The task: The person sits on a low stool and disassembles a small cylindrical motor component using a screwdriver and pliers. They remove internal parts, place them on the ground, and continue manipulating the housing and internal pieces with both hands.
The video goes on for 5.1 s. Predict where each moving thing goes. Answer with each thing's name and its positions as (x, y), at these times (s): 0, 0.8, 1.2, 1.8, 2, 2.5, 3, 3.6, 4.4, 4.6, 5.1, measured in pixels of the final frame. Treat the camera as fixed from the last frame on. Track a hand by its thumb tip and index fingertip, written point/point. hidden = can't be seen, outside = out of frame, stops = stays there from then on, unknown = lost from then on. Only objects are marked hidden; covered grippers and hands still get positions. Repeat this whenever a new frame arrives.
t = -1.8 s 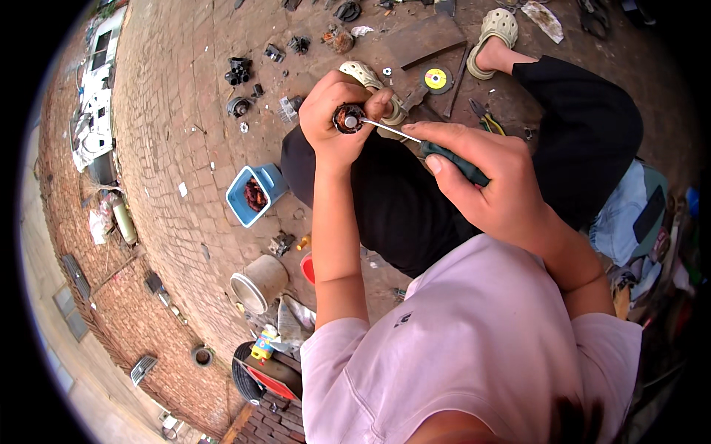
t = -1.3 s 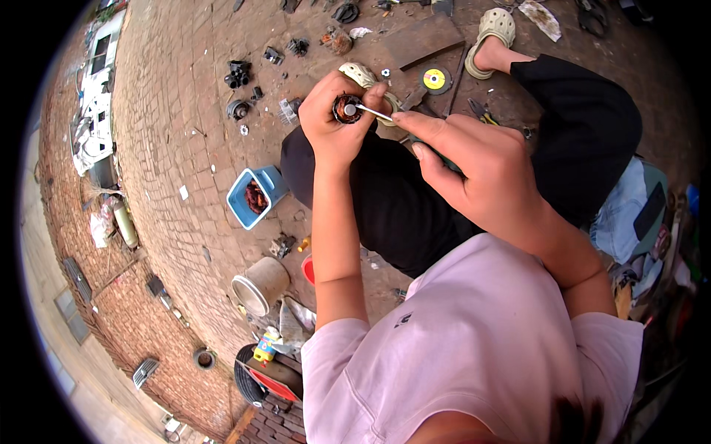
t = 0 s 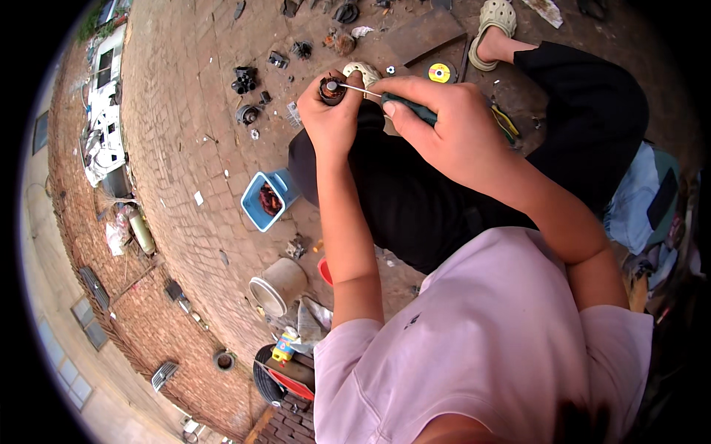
small cylindrical motor rotor with copper windings: (331, 90) (326, 91) (315, 87) (345, 101) (352, 100) (374, 99) (384, 108) (395, 116) (395, 118) (390, 113) (381, 108)
green-handled screwdriver: (394, 101) (396, 100) (458, 95) (487, 99) stops
large pliers with green and yellow handles: (503, 122) (503, 122) (503, 122) (486, 108) (486, 105) (445, 91) (434, 110) (448, 121) (451, 124) (449, 128) (438, 136)
left hand: (352, 72)/(344, 95) (353, 76)/(343, 96) (339, 69)/(334, 90) (372, 85)/(358, 100) (378, 86)/(362, 92) (387, 95)/(372, 89) (390, 115)/(383, 98) (396, 125)/(394, 103) (404, 120)/(394, 105) (401, 112)/(390, 101) (395, 90)/(379, 96)
right hand: (393, 111)/(383, 95) (398, 107)/(387, 92) (453, 101)/(457, 90) (496, 131)/(505, 122) (494, 132)/(504, 123) (473, 139)/(462, 130) (477, 151)/(469, 139) (491, 162)/(490, 155) (477, 166)/(472, 161) (472, 177)/(463, 177) (466, 188)/(463, 193)

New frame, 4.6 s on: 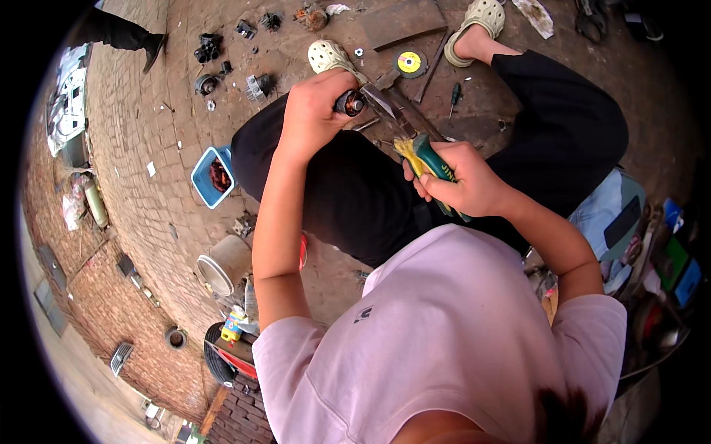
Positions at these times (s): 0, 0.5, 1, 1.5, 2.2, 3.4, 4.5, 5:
small cylindrical motor rotor with copper windings: (349, 103) (340, 98) (342, 97) (354, 100) (368, 106) (359, 105) (342, 117) (337, 123)
large pliers with green and yellow handles: (409, 140) (396, 147) (408, 136) (412, 133) (427, 125) (429, 136) (401, 177) (397, 170)
left hand: (361, 103)/(350, 91) (358, 80)/(338, 85) (359, 91)/(342, 83) (356, 96)/(353, 86) (360, 105)/(365, 90) (367, 107)/(357, 95) (348, 96)/(339, 102) (346, 82)/(331, 90)
right hand: (427, 180)/(417, 179) (419, 195)/(415, 199) (430, 182)/(423, 168) (437, 171)/(445, 165) (452, 157)/(459, 147) (458, 166)/(452, 137) (429, 220)/(408, 210) (420, 213)/(407, 190)

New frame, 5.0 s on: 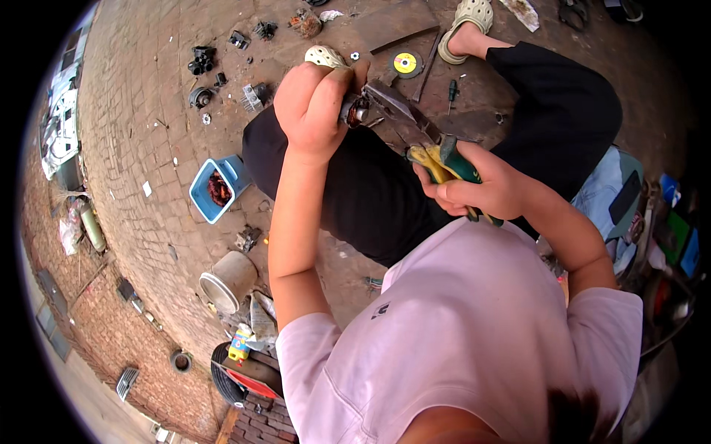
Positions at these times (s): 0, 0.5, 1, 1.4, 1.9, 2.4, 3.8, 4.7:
small cylindrical motor rotor with copper windings: (354, 110) (372, 103) (366, 111) (377, 111) (378, 84) (382, 76) (370, 88) (413, 57)
green-handled screwdriver: (451, 95) (451, 95) (451, 95) hidden hidden hidden (455, 99) (432, 23)
large pliers with green and yellow handles: (430, 142) (440, 136) (430, 163) (426, 153) (451, 130) (447, 129) (482, 121) (482, 121)
left hand: (361, 70)/(348, 76) (366, 89)/(365, 83) (371, 78)/(352, 91) (389, 77)/(363, 89) (389, 72)/(372, 72) (391, 72)/(375, 67) (406, 94)/(382, 98) (416, 48)/(417, 57)
right hand: (445, 194)/(429, 173) (458, 172)/(447, 155) (476, 212)/(449, 208) (487, 198)/(455, 201) (475, 168)/(446, 152) (470, 164)/(452, 152) (448, 95)/(465, 92) (428, 16)/(423, 10)

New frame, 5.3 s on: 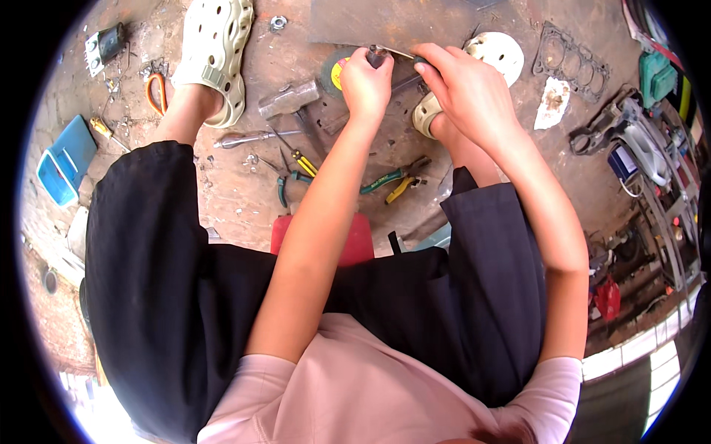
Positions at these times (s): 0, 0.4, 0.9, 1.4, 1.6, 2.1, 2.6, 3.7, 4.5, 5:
green-handled screwdriver: (416, 59) (408, 63) (399, 59) (385, 58) (383, 56) (384, 55) (386, 53) (390, 52) (392, 45) (393, 53)
left hand: (390, 56)/(377, 57) (389, 58)/(376, 57) (385, 56)/(373, 57) (381, 56)/(371, 57) (381, 55)/(372, 58) (384, 55)/(374, 57) (381, 50)/(371, 56) (396, 55)/(384, 61) (388, 72)/(382, 64) (386, 62)/(377, 63)
right hand: (424, 70)/(423, 54) (415, 71)/(411, 56) (404, 63)/(402, 52) (389, 68)/(396, 68) (387, 67)/(398, 69) (390, 78)/(401, 75) (387, 55)/(397, 58) (393, 54)/(400, 52) (396, 45)/(408, 43) (400, 54)/(409, 45)

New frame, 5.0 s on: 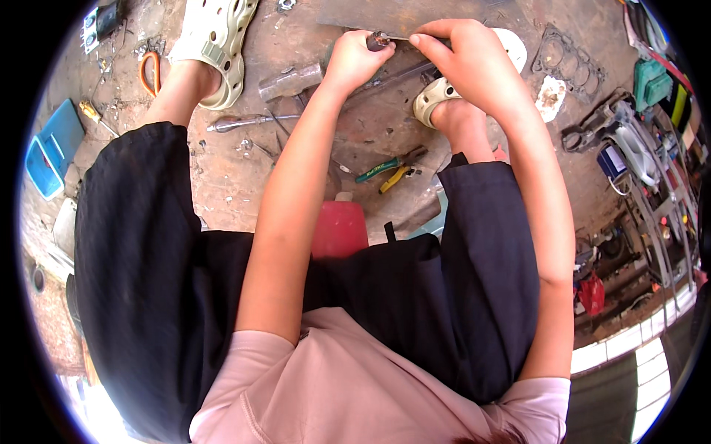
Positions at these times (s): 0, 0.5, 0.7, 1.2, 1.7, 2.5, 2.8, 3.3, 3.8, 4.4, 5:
small cylindrical motor rotor with copper windings: (378, 41) (384, 41) (385, 40) (385, 36) (382, 37) (386, 32) (383, 42) (412, 70) (418, 65) (389, 43) (395, 48)
green-handled screwdriver: (407, 39) (399, 41) (395, 39) hidden hidden hidden (421, 37) (448, 47) (460, 44) (440, 56) (448, 57)
left hand: (392, 49)/(381, 50) (398, 43)/(386, 48) (397, 43)/(388, 49) (395, 40)/(389, 47) (389, 43)/(386, 50) (396, 39)/(389, 48) (401, 45)/(390, 50) (440, 90)/(442, 78) (438, 74)/(432, 56) (405, 32)/(379, 40) (408, 42)/(390, 37)
right hand: (415, 41)/(422, 33) (410, 39)/(422, 47) (407, 39)/(421, 51) (395, 49)/(411, 60) (397, 55)/(413, 63) (404, 45)/(411, 44) (428, 39)/(431, 40) (429, 62)/(424, 50) (445, 51)/(443, 42) (448, 59)/(453, 60) (460, 62)/(464, 63)

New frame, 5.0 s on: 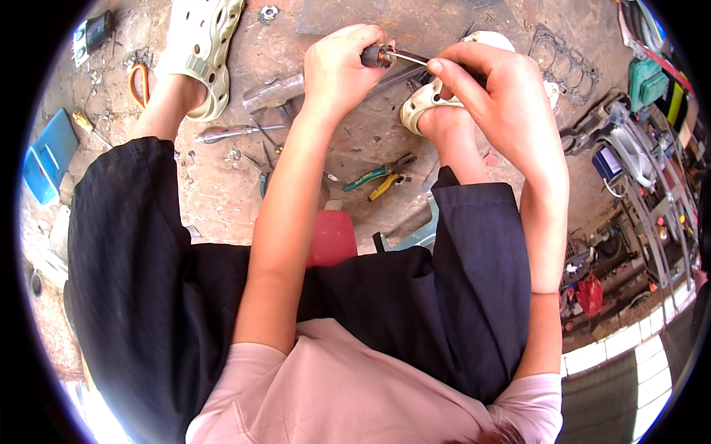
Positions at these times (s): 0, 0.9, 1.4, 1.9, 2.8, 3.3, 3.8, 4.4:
small cylindrical motor rotor with copper windings: (378, 55) (366, 48) (363, 55) (341, 30) (457, 344) (382, 440) (325, 425) (302, 399)
green-handled screwdriver: (431, 63) (393, 44) (409, 55) (363, 113) stops
large pliers with green and yellow handles: (383, 175) (383, 175) (383, 175) (383, 175) (445, 271) (480, 330) (390, 378) (375, 381)
left hand: (391, 48)/(372, 44) (383, 59)/(372, 62) (382, 60)/(367, 63) (371, 29)/(353, 22) (497, 326)/(466, 344) (410, 428)/(388, 443) (336, 418)/(328, 430) (308, 397)/(306, 401)
right hand: (440, 68)/(446, 69) (398, 39)/(407, 49) (412, 60)/(414, 62) (510, 128)/(500, 131) (404, 153)/(407, 144) (456, 358)/(449, 351) (390, 408)/(399, 409) (386, 405)/(396, 411)

